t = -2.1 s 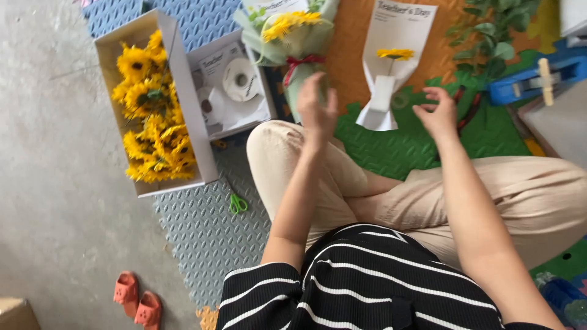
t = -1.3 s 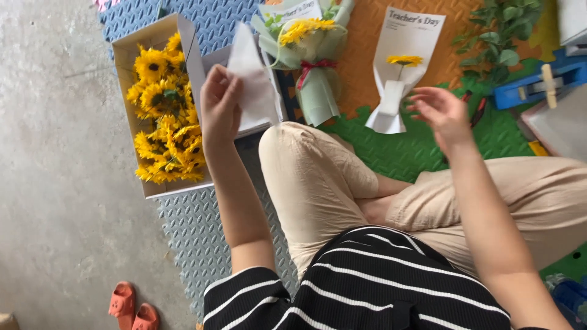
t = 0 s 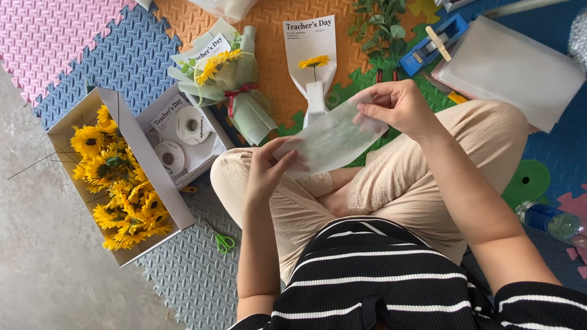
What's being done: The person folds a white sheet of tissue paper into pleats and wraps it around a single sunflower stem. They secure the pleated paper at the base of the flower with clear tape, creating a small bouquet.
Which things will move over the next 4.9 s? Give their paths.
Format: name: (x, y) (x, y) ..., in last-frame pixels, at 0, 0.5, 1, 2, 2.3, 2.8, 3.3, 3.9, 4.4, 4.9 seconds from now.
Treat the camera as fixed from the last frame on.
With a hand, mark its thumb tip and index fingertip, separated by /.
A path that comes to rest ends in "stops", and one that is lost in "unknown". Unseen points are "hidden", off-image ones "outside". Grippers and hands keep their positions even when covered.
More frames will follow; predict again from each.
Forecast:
white tissue paper sheet: (332, 138) (337, 142) (336, 139) (332, 139) (334, 128) (339, 128) (348, 136) (348, 136) (359, 135) (360, 131)
left hand: (306, 152)/(306, 141) (307, 157)/(316, 145) (308, 153)/(308, 147) (298, 152)/(303, 142) (309, 150)/(300, 130) (302, 149)/(299, 146) (344, 146)/(342, 133) (331, 145)/(328, 148) (319, 145)/(335, 126) (337, 148)/(331, 109)
right hand: (358, 109)/(354, 104) (364, 119)/(361, 111) (365, 119)/(362, 110) (362, 121)/(358, 109) (360, 115)/(357, 109) (367, 106)/(366, 100) (357, 114)/(356, 110) (364, 120)/(360, 109) (376, 111)/(364, 106) (363, 119)/(357, 109)

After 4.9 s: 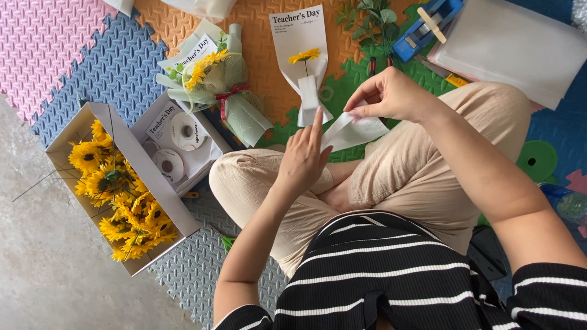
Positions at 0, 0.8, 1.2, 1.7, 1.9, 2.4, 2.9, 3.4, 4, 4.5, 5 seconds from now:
white tissue paper sheet: (349, 132) (352, 129) (349, 132) (343, 145) (342, 147) (333, 158) (344, 167) (347, 145) (344, 140) (342, 143) (349, 134)
left hand: (329, 148)/(319, 109) (340, 140)/(331, 132) (332, 137)/(329, 140) (328, 137)/(332, 148) (328, 140)/(332, 150) (333, 146)/(334, 142) (341, 150)/(341, 141) (340, 146)/(338, 156) (336, 148)/(330, 154) (335, 147)/(332, 152) (327, 146)/(335, 132)
right hand: (351, 118)/(345, 108) (355, 115)/(347, 108) (360, 113)/(349, 92) (360, 110)/(351, 109) (359, 121)/(349, 111) (353, 120)/(353, 115) (357, 121)/(355, 118) (355, 122)/(347, 109) (353, 120)/(350, 104) (353, 125)/(349, 113) (360, 114)/(353, 107)

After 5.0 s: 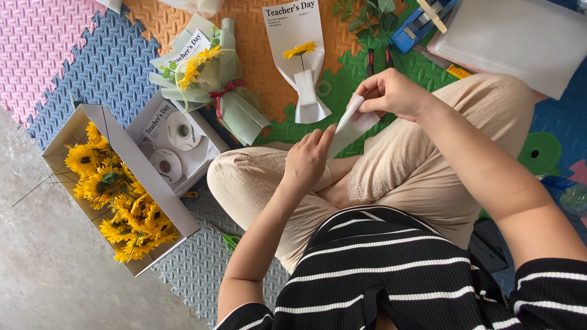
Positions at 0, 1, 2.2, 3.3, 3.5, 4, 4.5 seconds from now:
white tissue paper sheet: (347, 131) (345, 125) (340, 138) (321, 127) (324, 133) (327, 141) (329, 130)
left hand: (325, 143)/(333, 129) (326, 133)/(338, 115) (335, 140)/(331, 139) (316, 130)/(320, 135) (323, 134)/(328, 140) (326, 141)/(326, 152) (320, 125)/(328, 118)
right hand: (358, 109)/(350, 103) (344, 113)/(342, 102) (352, 111)/(343, 111) (324, 124)/(325, 114) (322, 131)/(317, 109) (327, 137)/(325, 127) (325, 120)/(328, 109)

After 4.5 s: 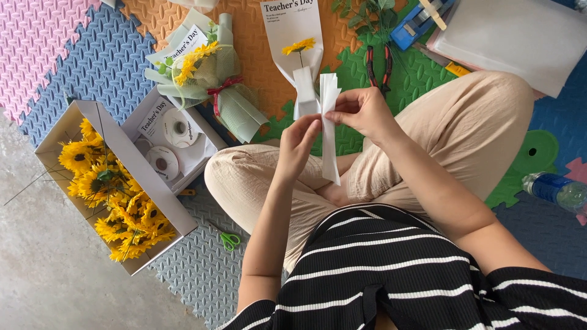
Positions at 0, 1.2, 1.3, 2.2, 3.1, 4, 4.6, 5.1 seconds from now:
white tissue paper sheet: (328, 127) (327, 130) (328, 130) (326, 144) (330, 147) (327, 146) (328, 139) (317, 139)
left hand: (319, 122)/(327, 115) (329, 130)/(328, 128) (328, 131)/(328, 128) (332, 135)/(335, 137) (334, 139)/(336, 137) (331, 134)/(334, 132) (327, 133)/(334, 134) (318, 132)/(326, 132)
right hand: (324, 118)/(327, 107) (324, 112)/(325, 109) (328, 108)/(329, 105) (334, 112)/(327, 99) (338, 96)/(333, 80) (325, 123)/(325, 117) (326, 113)/(329, 111) (334, 119)/(329, 110)

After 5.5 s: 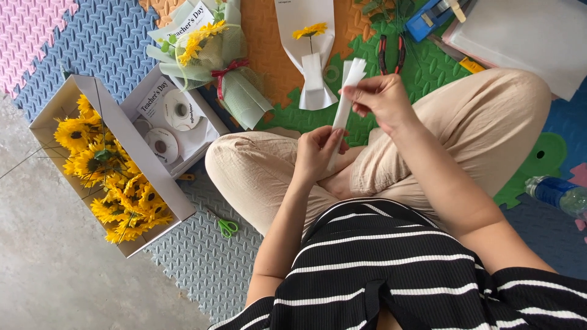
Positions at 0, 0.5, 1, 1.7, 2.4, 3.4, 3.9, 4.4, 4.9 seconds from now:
white tissue paper sheet: (343, 112) (361, 116) (358, 91) (355, 74) (347, 73) (348, 71) (352, 77) (340, 96) (339, 98)
left hand: (342, 130)/(348, 136) (327, 138)/(340, 128) (343, 117)/(346, 121) (349, 113)/(343, 117) (318, 115)/(321, 110) (341, 93)/(349, 107) (339, 108)/(340, 127) (311, 98)/(291, 69) (342, 106)/(341, 103)
right hand: (342, 89)/(349, 93) (357, 76)/(364, 83) (359, 61)/(360, 65) (364, 41)/(364, 52) (363, 43)/(357, 51) (351, 52)/(349, 57) (359, 47)/(355, 52) (345, 74)/(344, 76) (341, 78)/(344, 77)

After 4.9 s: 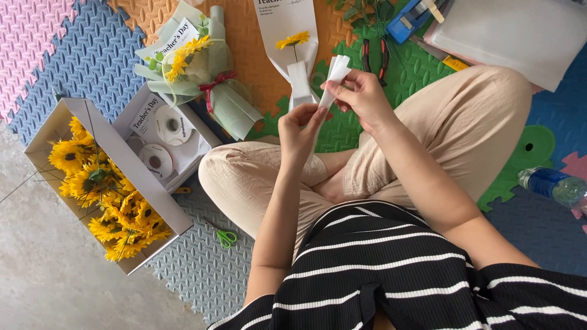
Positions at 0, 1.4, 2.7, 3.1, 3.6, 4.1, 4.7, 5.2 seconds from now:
white tissue paper sheet: (326, 103) (318, 104) (322, 126) (313, 110) (322, 104) (311, 105) (323, 107) (322, 113)
left hand: (329, 111)/(328, 108) (309, 123)/(309, 121) (321, 139)/(321, 138) (311, 122)/(300, 104) (319, 124)/(313, 119) (326, 136)/(323, 132) (323, 128)/(313, 121) (315, 124)/(315, 134)
right hand: (326, 83)/(330, 81) (343, 102)/(341, 96) (337, 60)/(337, 44) (313, 129)/(314, 120) (322, 110)/(325, 112) (331, 133)/(333, 131) (330, 138)/(336, 124) (319, 132)/(325, 127)

